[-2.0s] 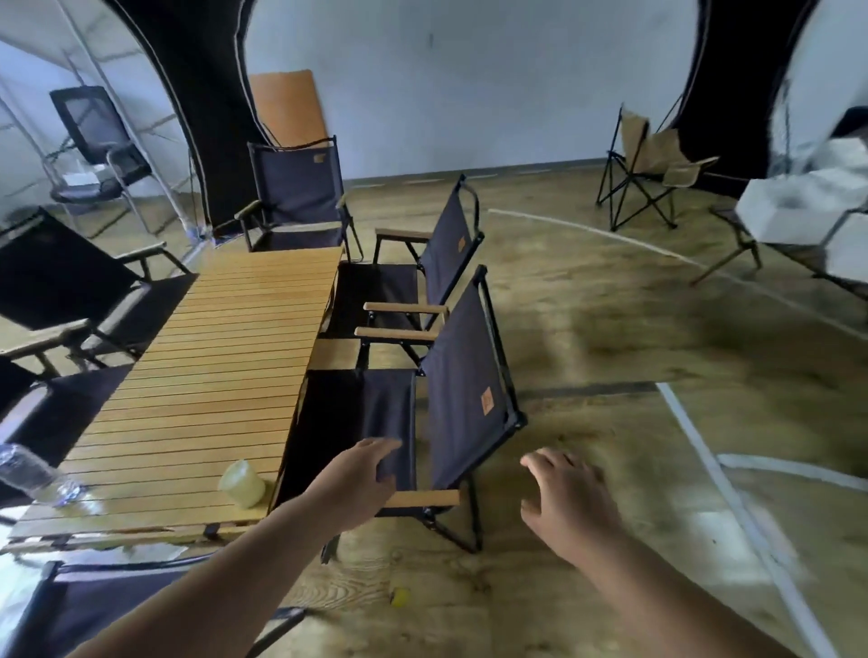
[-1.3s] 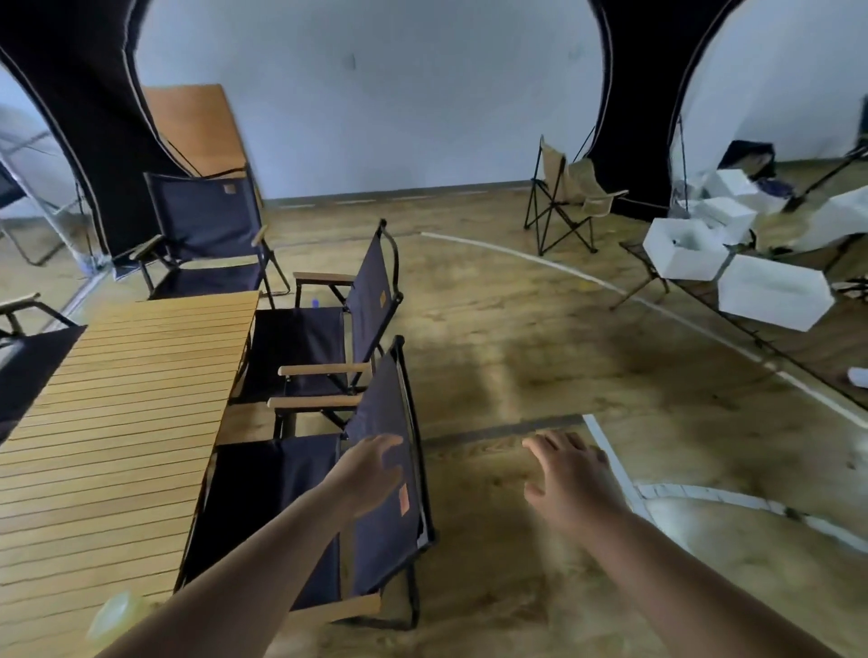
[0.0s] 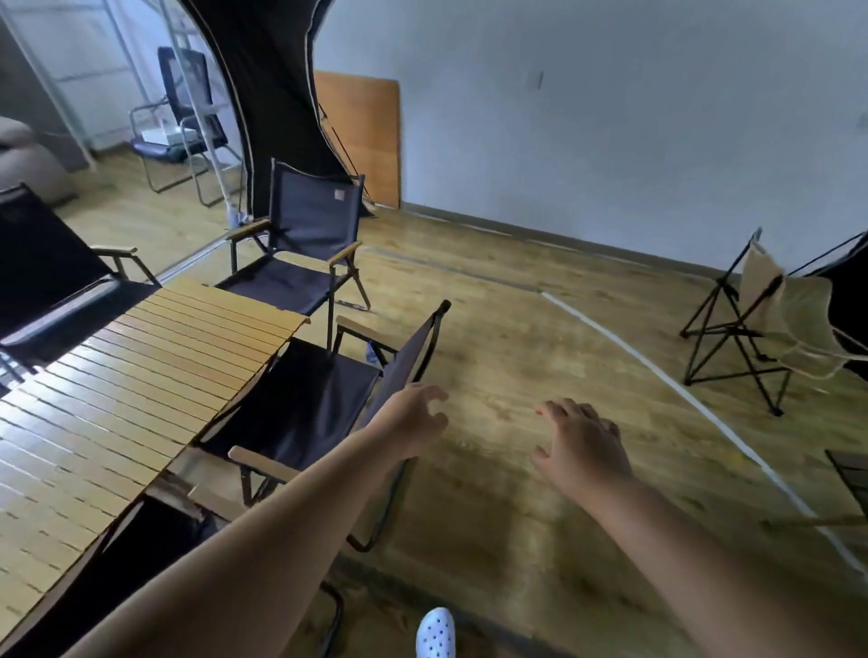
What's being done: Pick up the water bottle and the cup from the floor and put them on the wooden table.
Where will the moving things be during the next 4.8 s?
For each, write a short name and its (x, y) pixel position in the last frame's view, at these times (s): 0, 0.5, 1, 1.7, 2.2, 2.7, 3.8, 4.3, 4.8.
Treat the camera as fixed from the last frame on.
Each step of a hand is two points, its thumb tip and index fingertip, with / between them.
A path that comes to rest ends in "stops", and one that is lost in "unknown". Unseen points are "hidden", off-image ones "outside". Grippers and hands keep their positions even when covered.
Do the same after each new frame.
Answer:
left hand: (442, 410)/(447, 390) (419, 302)/(422, 299) (413, 259)/(415, 257) (394, 240)/(388, 241) (349, 221)/(343, 224) (349, 246)/(341, 252) (330, 318)/(336, 322) (325, 320)/(330, 326) (326, 319)/(328, 327)
right hand: (533, 445)/(536, 407) (490, 300)/(490, 281) (474, 233)/(470, 220) (436, 208)/(426, 201) (375, 196)/(363, 193) (346, 216)/(327, 215) (361, 343)/(346, 349) (376, 344)/(358, 359) (370, 351)/(365, 359)

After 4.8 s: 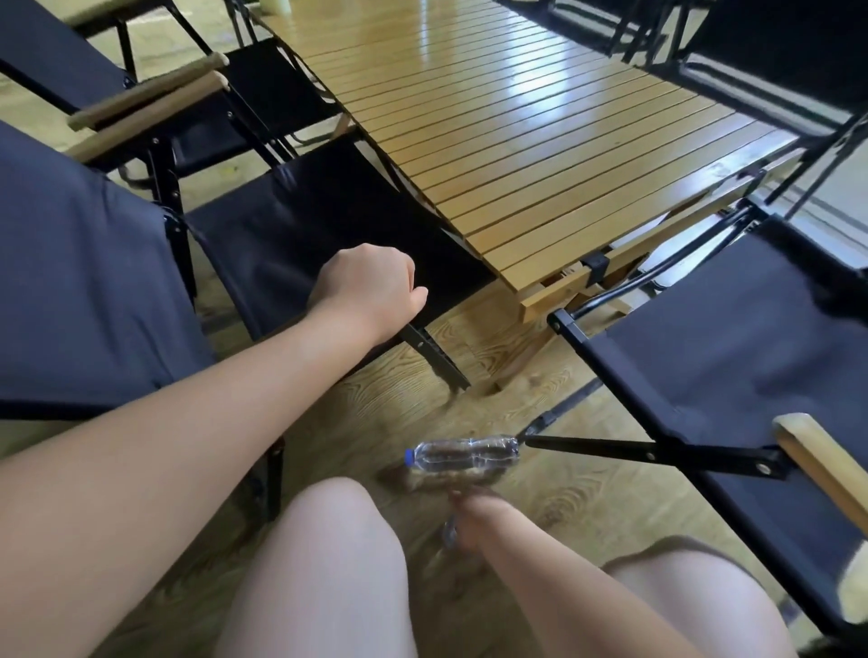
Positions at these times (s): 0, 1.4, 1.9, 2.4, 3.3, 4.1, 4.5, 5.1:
water bottle with blue label: (453, 532) (563, 141) (537, 157) (537, 158) (520, 143) (527, 146) (537, 163) (547, 175)
right hand: (462, 511)/(459, 491) (563, 102)/(581, 88) (526, 125)/(551, 104) (533, 145)/(550, 102) (464, 316)/(497, 311) (494, 189)/(533, 154) (494, 209)/(545, 159) (501, 216)/(557, 167)

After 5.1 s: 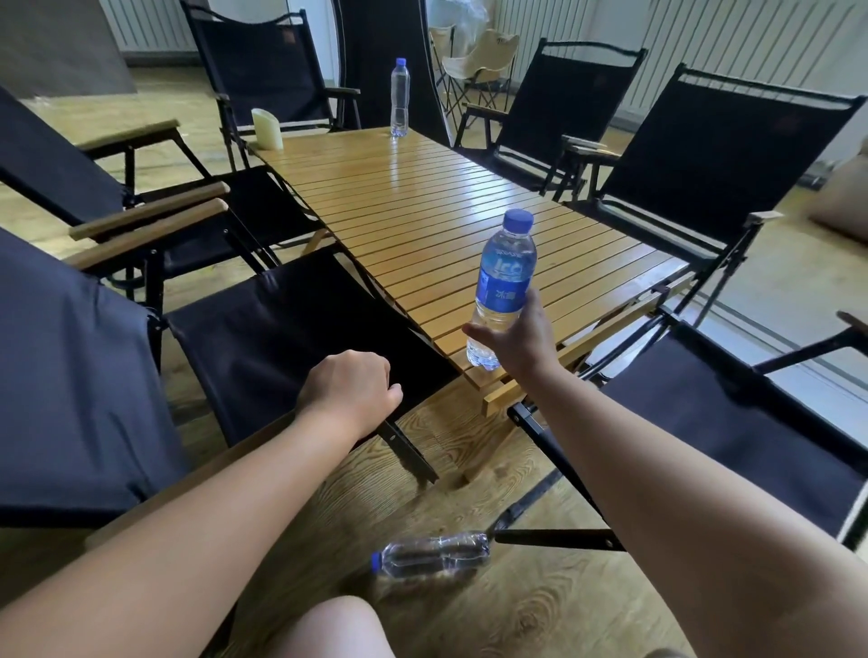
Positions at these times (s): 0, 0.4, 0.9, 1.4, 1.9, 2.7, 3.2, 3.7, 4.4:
clear unlabeled bottle with blue cap: (433, 555) (433, 555) (433, 555) (433, 555) (433, 555) (433, 555) (427, 552) (438, 549) outside
left hand: (402, 371)/(384, 376) (402, 372)/(384, 379) (401, 372)/(385, 380) (401, 373)/(384, 378) (400, 377)/(381, 384) (404, 527)/(409, 496) (410, 580)/(412, 531) (427, 571)/(427, 525) outside/(715, 146)
right hand: (465, 325)/(508, 288) (470, 329)/(503, 293) (460, 318)/(507, 300) (459, 320)/(509, 293) (436, 362)/(464, 308) (441, 534)/(434, 479) (453, 565)/(439, 526) (472, 602)/(464, 546) (854, 405)/(799, 324)

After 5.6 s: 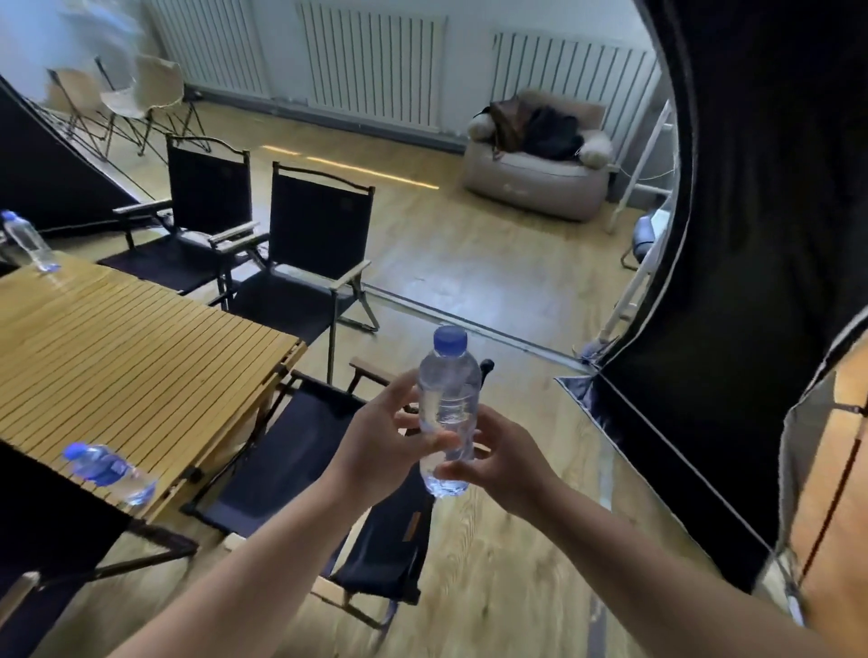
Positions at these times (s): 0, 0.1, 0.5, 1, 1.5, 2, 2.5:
clear unlabeled bottle with blue cap: (448, 411) (456, 378) (449, 261) (487, 186) (422, 198) (292, 237) (264, 290)
left hand: (459, 435)/(440, 372) (464, 403)/(443, 343) (458, 290)/(431, 256) (488, 217)/(454, 196) (426, 225)/(395, 215) (304, 259)/(278, 252) (279, 306)/(253, 303)
right hand: (435, 468)/(443, 411) (443, 438)/(446, 388) (450, 331)/(439, 295) (482, 251)/(467, 227) (425, 257)/(406, 243) (304, 280)/(288, 271) (280, 319)/(262, 317)

